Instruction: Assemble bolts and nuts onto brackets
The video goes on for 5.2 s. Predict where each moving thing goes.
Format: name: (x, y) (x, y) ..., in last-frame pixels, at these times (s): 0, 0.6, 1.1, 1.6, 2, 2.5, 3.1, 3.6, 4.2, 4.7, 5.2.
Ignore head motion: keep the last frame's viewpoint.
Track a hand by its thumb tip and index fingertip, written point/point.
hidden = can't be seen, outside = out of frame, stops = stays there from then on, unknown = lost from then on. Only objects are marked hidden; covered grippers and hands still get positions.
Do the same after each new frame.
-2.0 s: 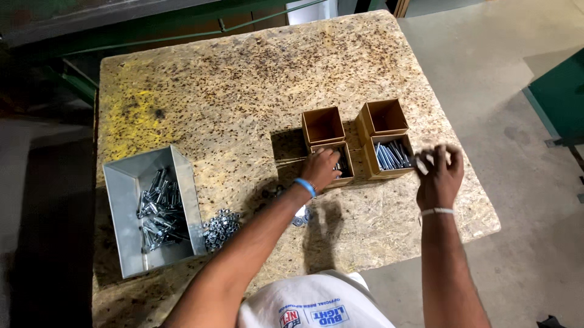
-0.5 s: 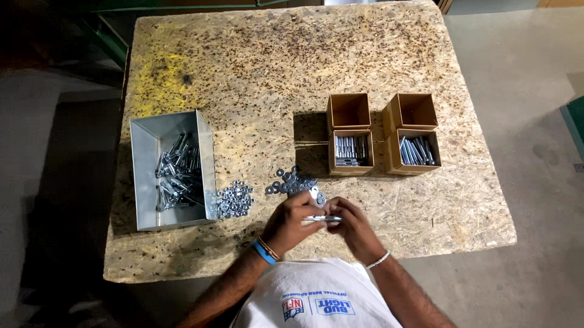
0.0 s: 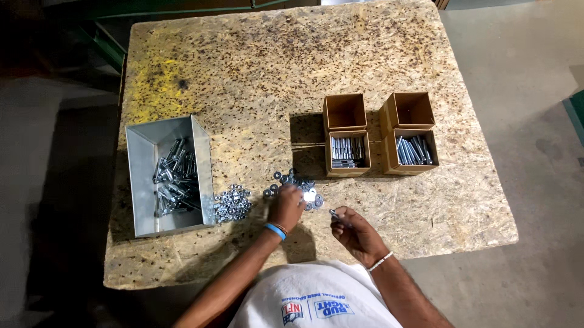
steel anchor bolt: (336, 216) (343, 211) (313, 205) (304, 202) (316, 199) (317, 198) (316, 198) (307, 199) (303, 203) (302, 203) (296, 215)
metal anchor sleeve: (342, 220) (347, 216) (317, 209) (309, 206) (322, 205) (323, 206) (322, 206) hidden hidden hidden (300, 216)
left hand: (307, 201)/(304, 198) (313, 193)/(312, 193) (302, 203)/(305, 196) (292, 203)/(295, 197) (249, 192)/(247, 191) (252, 193)/(249, 194) (253, 196)/(248, 196) (294, 199)/(296, 190) (293, 208)/(295, 196) (279, 202)/(292, 196) (287, 216)/(284, 215)
right hand: (339, 216)/(335, 215) (343, 211)/(345, 212) (310, 200)/(315, 202) (302, 197)/(303, 198) (318, 196)/(319, 196) (316, 195)/(321, 197) (315, 196)/(320, 199) (310, 200)/(312, 199) (304, 202)/(307, 201) (303, 202)/(305, 201) (297, 207)/(302, 219)

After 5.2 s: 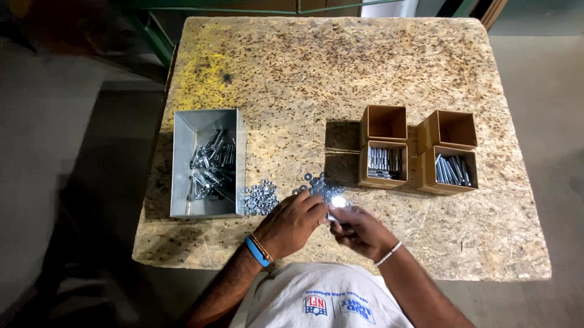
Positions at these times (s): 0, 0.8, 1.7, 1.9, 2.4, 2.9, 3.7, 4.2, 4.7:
steel anchor bolt: (332, 217) (197, 175) hidden hidden hidden hidden hidden hidden hidden
metal anchor sleeve: (336, 219) (197, 176) hidden hidden hidden hidden hidden hidden hidden
steel anchor bolt: hidden hidden hidden hidden hidden (475, 164) (440, 220) (408, 201) (362, 217)
metal anchor sleeve: hidden hidden hidden hidden hidden hidden hidden (362, 187) (353, 217)
left hand: (326, 217)/(321, 216) (194, 175)/(197, 177) (309, 177)/(312, 175) (331, 173)/(333, 171) (368, 165)/(369, 164) (373, 170)/(372, 162) (395, 163)/(398, 157) (379, 192)/(379, 181) (357, 217)/(361, 213)
right hand: (332, 209)/(335, 222) (390, 171)/(388, 171) (443, 159)/(441, 154) (440, 158)/(441, 154) (441, 163)/(439, 154) (478, 162)/(491, 153) (443, 214)/(441, 214) (410, 205)/(407, 201) (363, 212)/(359, 208)

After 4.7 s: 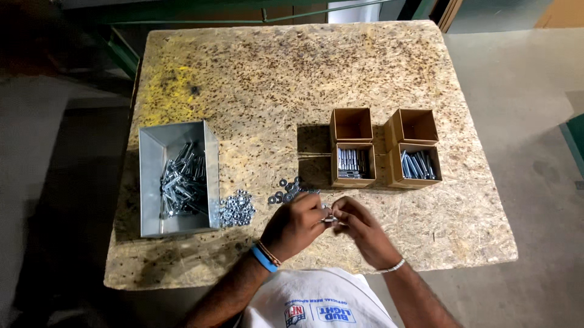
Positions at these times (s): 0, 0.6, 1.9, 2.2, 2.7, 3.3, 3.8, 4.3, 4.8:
steel anchor bolt: (335, 219) (343, 214) (315, 204) (325, 205) (324, 208) (319, 213) stops
metal anchor sleeve: (326, 220) (347, 223) hidden (328, 211) (331, 217) (331, 216) (331, 218) (328, 216) hidden
flat steel washer: hidden (284, 185) (311, 204) (323, 201) (322, 205) (314, 213) stops
steel hex nut: hidden hidden hidden hidden (258, 208) (308, 212) stops
left hand: (329, 220)/(333, 215) (290, 191)/(288, 191) (311, 215)/(310, 207) (259, 213)/(258, 209) (261, 210)/(260, 207) (308, 218)/(307, 208) (306, 216)/(308, 210) (307, 215)/(307, 208) (304, 214)/(307, 202)
right hand: (335, 214)/(331, 210) (347, 212)/(344, 215) (319, 205)/(319, 211) (328, 200)/(325, 204) (326, 203)/(326, 207) (318, 214)/(319, 220) stops

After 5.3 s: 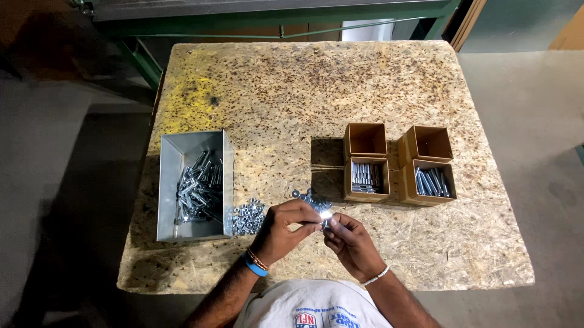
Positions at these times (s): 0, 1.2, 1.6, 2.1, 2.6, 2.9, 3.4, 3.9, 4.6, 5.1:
steel anchor bolt: (330, 223) (328, 222) (331, 224) (301, 228) (182, 199) hidden hidden hidden hidden hidden
metal anchor sleeve: hidden hidden (338, 225) (305, 229) hidden hidden hidden hidden hidden hidden
steel anchor bolt: hidden hidden hidden hidden hidden hidden hidden hidden (428, 216) (400, 201)
left hand: (322, 227)/(323, 221) (314, 217)/(311, 218) (311, 225)/(308, 228) (294, 234)/(293, 225) (201, 198)/(201, 205) (200, 190)/(194, 198) (260, 203)/(259, 209) (334, 190)/(326, 193) (363, 185)/(372, 186) (369, 172)/(372, 165)
right hand: (331, 222)/(332, 230) (329, 222)/(330, 227) (323, 224)/(324, 226) (303, 227)/(304, 229) (304, 217)/(304, 209) (364, 206)/(368, 202) (432, 173)/(435, 177) (421, 167)/(423, 165) (431, 206)/(422, 197) (401, 206)/(398, 201)

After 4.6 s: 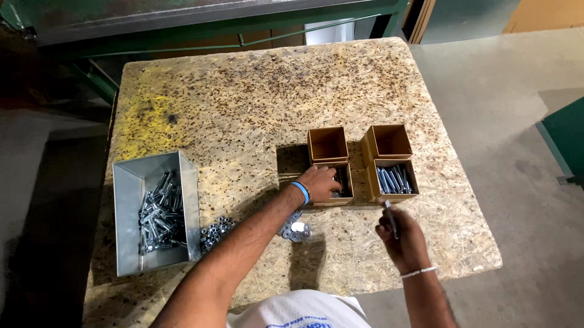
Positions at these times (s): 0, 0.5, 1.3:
steel anchor bolt: (391, 219) (363, 207) (318, 251)
metal anchor sleeve: hidden (323, 174) (301, 253)
left hand: (331, 192)/(340, 191) (330, 181)/(333, 173) (311, 257)/(314, 234)
right hand: (392, 209)/(383, 200) (364, 212)/(361, 207) (320, 239)/(309, 245)

